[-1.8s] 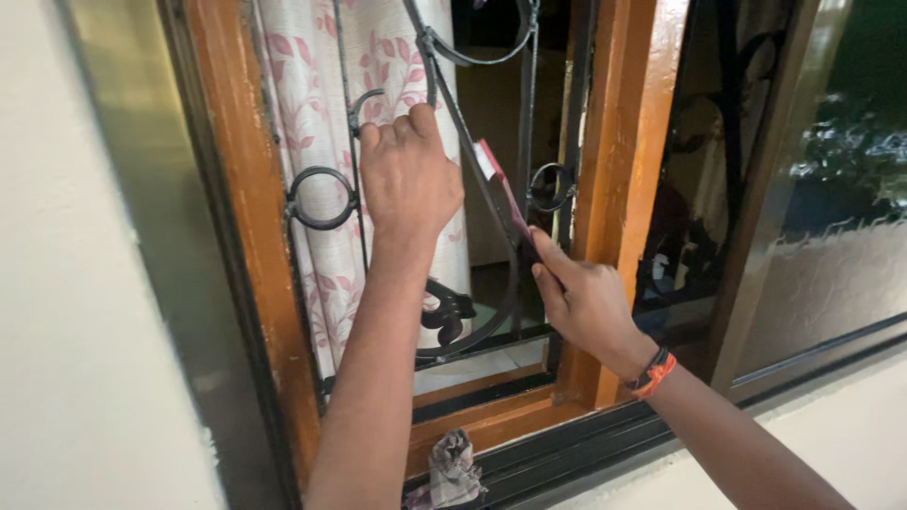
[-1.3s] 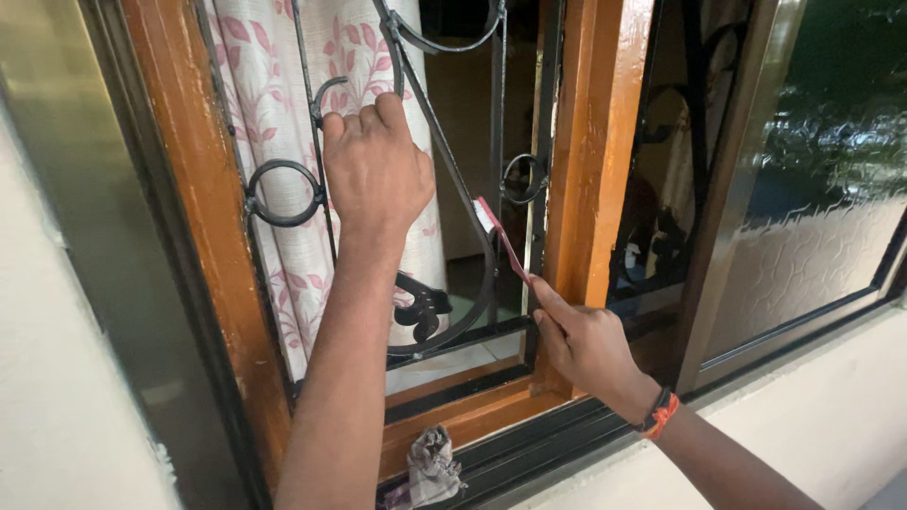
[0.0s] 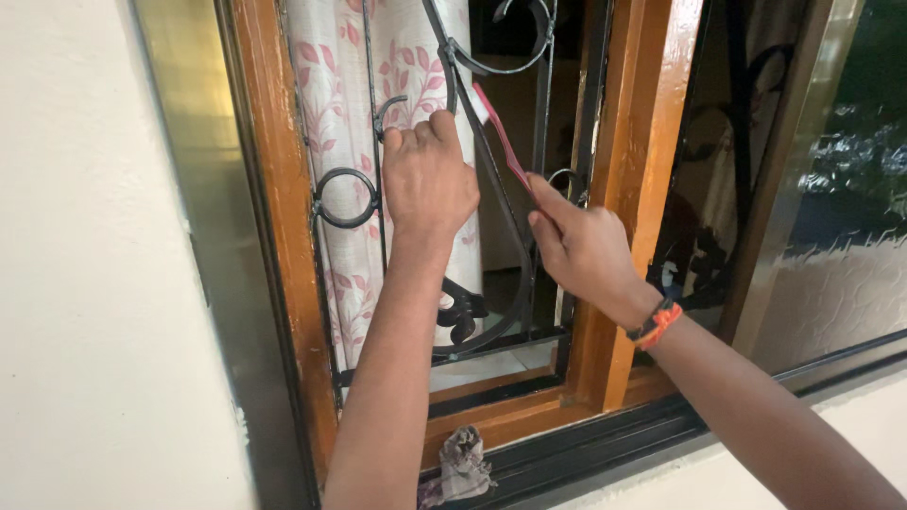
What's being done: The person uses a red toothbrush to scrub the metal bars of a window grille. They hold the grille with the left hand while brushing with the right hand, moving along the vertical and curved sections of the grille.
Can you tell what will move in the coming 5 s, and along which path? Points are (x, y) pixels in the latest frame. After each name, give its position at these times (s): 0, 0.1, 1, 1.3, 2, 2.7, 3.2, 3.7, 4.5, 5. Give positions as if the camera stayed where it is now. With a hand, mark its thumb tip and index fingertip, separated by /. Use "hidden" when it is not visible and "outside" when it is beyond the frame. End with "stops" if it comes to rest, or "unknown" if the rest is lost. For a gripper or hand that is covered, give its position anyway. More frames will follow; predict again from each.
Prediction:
red toothbrush: (506, 143) (500, 131) (554, 272) (562, 267) (566, 226) (579, 240) (555, 164) (560, 198) (557, 126) (576, 134)
right hand: (535, 215)/(528, 171) (532, 206)/(525, 163) (592, 338)/(586, 298) (610, 326)/(597, 282) (644, 269)/(608, 236) (625, 253)/(593, 232) (603, 198)/(585, 180) (598, 201)/(580, 189) (616, 149)/(598, 132) (622, 132)/(610, 116)

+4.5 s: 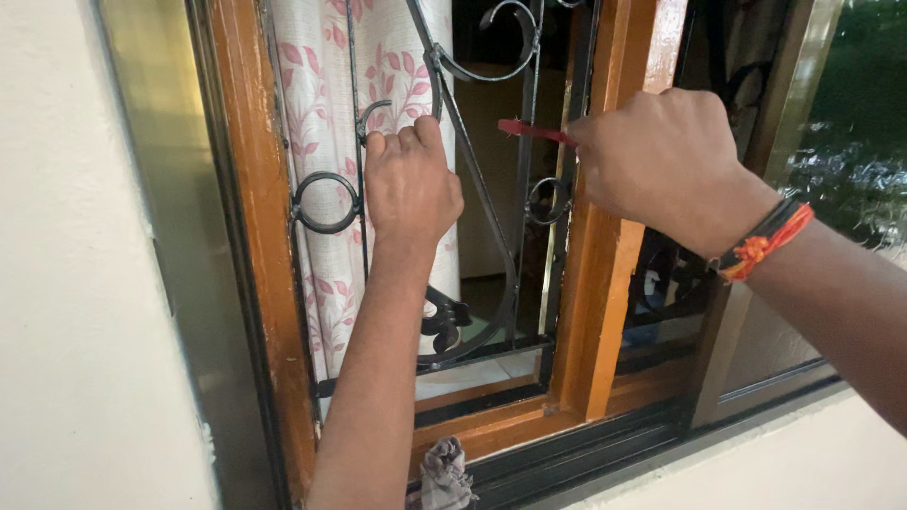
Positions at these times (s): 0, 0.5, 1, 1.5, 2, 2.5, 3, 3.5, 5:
red toothbrush: (543, 133) (562, 142) (575, 136) (572, 131) (573, 180) (555, 258) (550, 186) (539, 176) (539, 195)
right hand: (600, 157)/(583, 140) (606, 140)/(595, 125) (637, 134)/(615, 116) (634, 148)/(607, 134) (616, 202)/(604, 190) (604, 270)/(589, 251) (606, 236)/(593, 208) (599, 248)/(584, 207) (590, 203)/(564, 178)

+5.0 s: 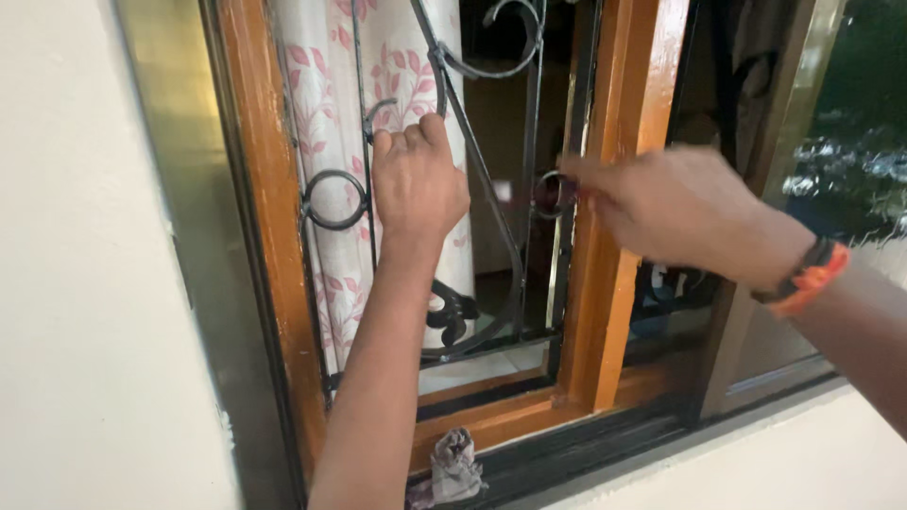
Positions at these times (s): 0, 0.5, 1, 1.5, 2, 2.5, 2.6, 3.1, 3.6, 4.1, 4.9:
red toothbrush: (546, 191) (562, 188) (563, 229) (562, 251) (577, 240) (577, 230) (574, 218) (582, 207) (583, 244) (589, 240) (565, 254)
right hand: (596, 198)/(570, 174) (637, 199)/(605, 181) (630, 234)/(592, 216) (608, 247)/(578, 232) (634, 237)/(606, 221) (638, 233)/(613, 215) (638, 227)/(618, 205) (632, 236)/(619, 207) (639, 290)/(627, 266) (609, 306)/(613, 282) (584, 321)/(589, 296)

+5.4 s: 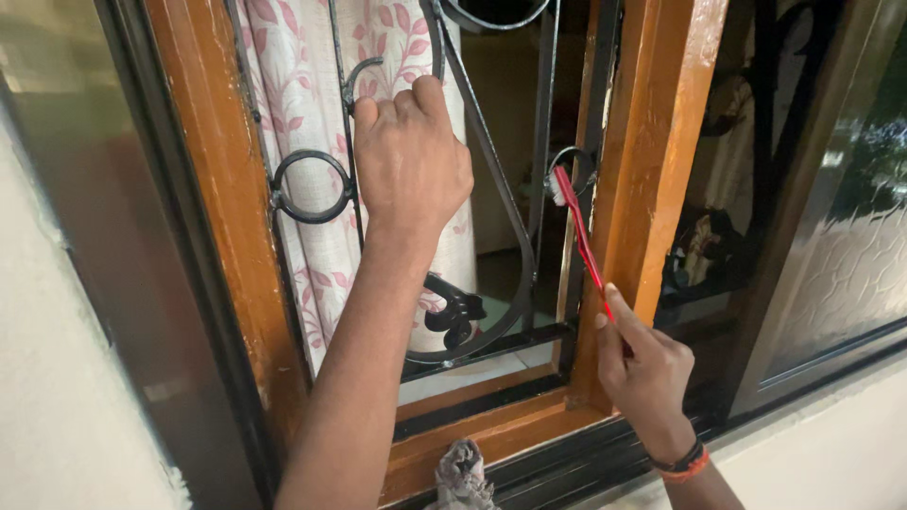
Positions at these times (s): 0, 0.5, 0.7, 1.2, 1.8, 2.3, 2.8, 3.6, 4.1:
red toothbrush: (584, 242) (584, 252) (588, 245) (595, 252) (602, 244) (566, 259) (623, 242) (602, 230) (640, 211)
left hand: (437, 137)/(422, 111) (433, 142)/(420, 112) (436, 145)/(419, 113) (441, 143)/(421, 104) (444, 144)/(426, 111) (434, 148)/(414, 111) (443, 144)/(423, 109) (444, 139)/(415, 92) (437, 133)/(420, 116)
right hand: (602, 317)/(610, 287) (599, 326)/(607, 290) (609, 323)/(613, 289) (609, 330)/(619, 290) (644, 326)/(636, 286) (574, 353)/(577, 307) (688, 330)/(666, 285) (635, 292)/(622, 252) (712, 235)/(682, 218)

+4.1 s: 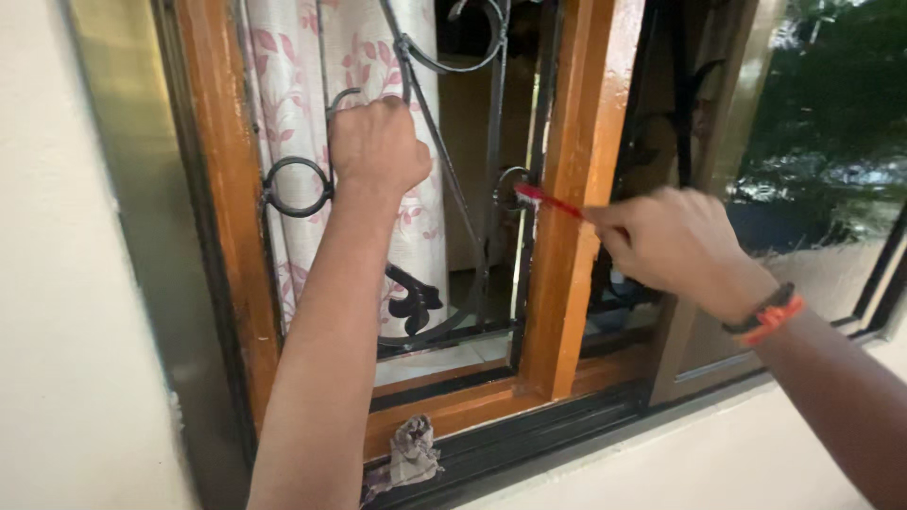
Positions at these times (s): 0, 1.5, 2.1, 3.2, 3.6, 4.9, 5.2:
red toothbrush: (556, 204) (536, 211) (537, 203) (539, 169) (555, 197) (542, 171) (543, 172)
right hand: (605, 222)/(587, 210) (588, 256)/(590, 248) (573, 230)/(551, 212) (586, 184)/(587, 178) (592, 207)/(612, 218) (572, 229)/(561, 188) (575, 228)/(563, 187)

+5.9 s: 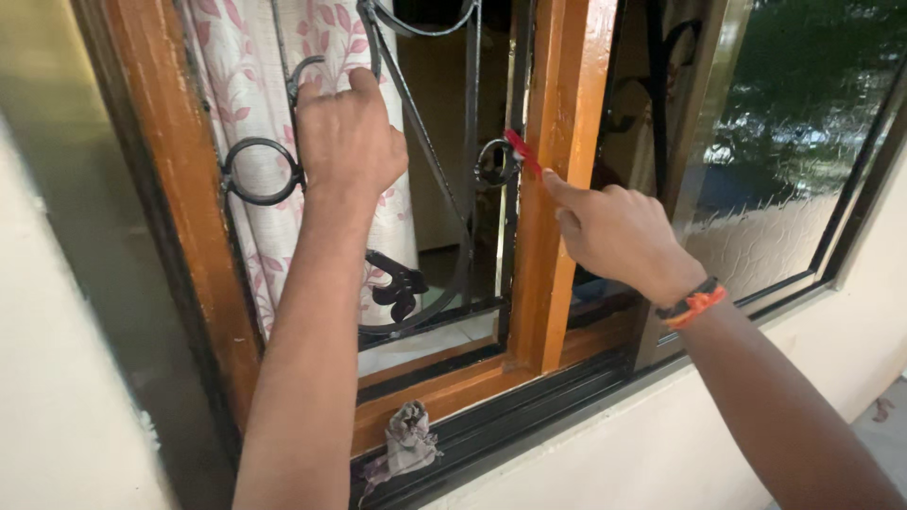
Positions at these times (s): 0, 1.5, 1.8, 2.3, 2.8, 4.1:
red toothbrush: (529, 157) (515, 148) (512, 143) (525, 160) (526, 160) (518, 154)
left hand: (374, 128)/(357, 101) (373, 109)/(351, 89) (383, 116)/(359, 93) (383, 112)/(361, 95) (388, 117)/(361, 96) (378, 127)/(356, 102)
right hand: (570, 213)/(551, 171) (557, 208)/(537, 165) (544, 203)/(529, 163) (548, 217)/(539, 176) (556, 221)/(542, 178) (555, 213)/(538, 174)

